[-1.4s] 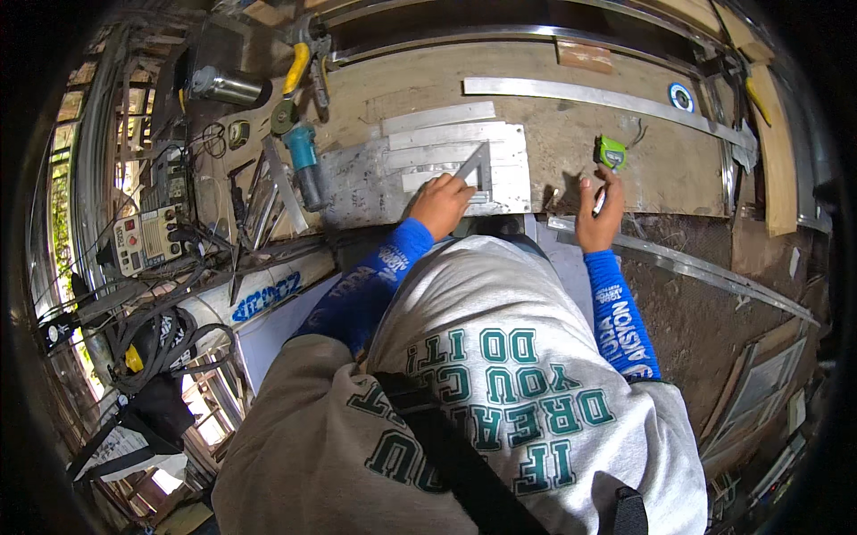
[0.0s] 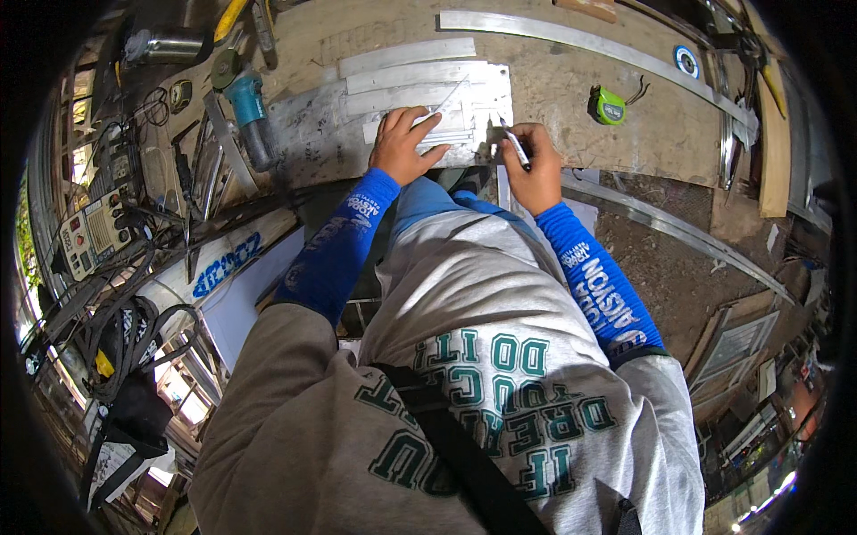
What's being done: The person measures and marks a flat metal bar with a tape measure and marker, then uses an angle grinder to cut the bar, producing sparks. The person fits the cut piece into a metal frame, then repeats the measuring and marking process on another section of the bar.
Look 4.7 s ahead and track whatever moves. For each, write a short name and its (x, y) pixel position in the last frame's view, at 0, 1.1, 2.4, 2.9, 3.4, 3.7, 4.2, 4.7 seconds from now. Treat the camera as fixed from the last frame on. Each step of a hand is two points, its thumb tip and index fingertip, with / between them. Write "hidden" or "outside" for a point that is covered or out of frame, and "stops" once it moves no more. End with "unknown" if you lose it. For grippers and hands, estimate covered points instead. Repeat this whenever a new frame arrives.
metal triangle square: (453, 118) (453, 119) (585, 83) (510, 149) (453, 130) (451, 123) stops
white marker pen: (517, 148) (508, 169) (610, 141) hidden hidden hidden (517, 143) (498, 140)
short flat metal bar: (416, 131) (416, 131) (410, 109) (423, 135) stops
left hand: (445, 147)/(439, 116) (446, 148)/(441, 121) (428, 116)/(430, 120) (444, 140)/(430, 130) (449, 160)/(447, 127) (455, 152)/(449, 117) stops
right hand: (504, 142)/(514, 133) (496, 157)/(502, 155) (591, 120)/(589, 120) (528, 165)/(524, 177) (491, 163)/(483, 174) (535, 174)/(522, 183) (507, 141)/(513, 135) (489, 137)/(495, 132)

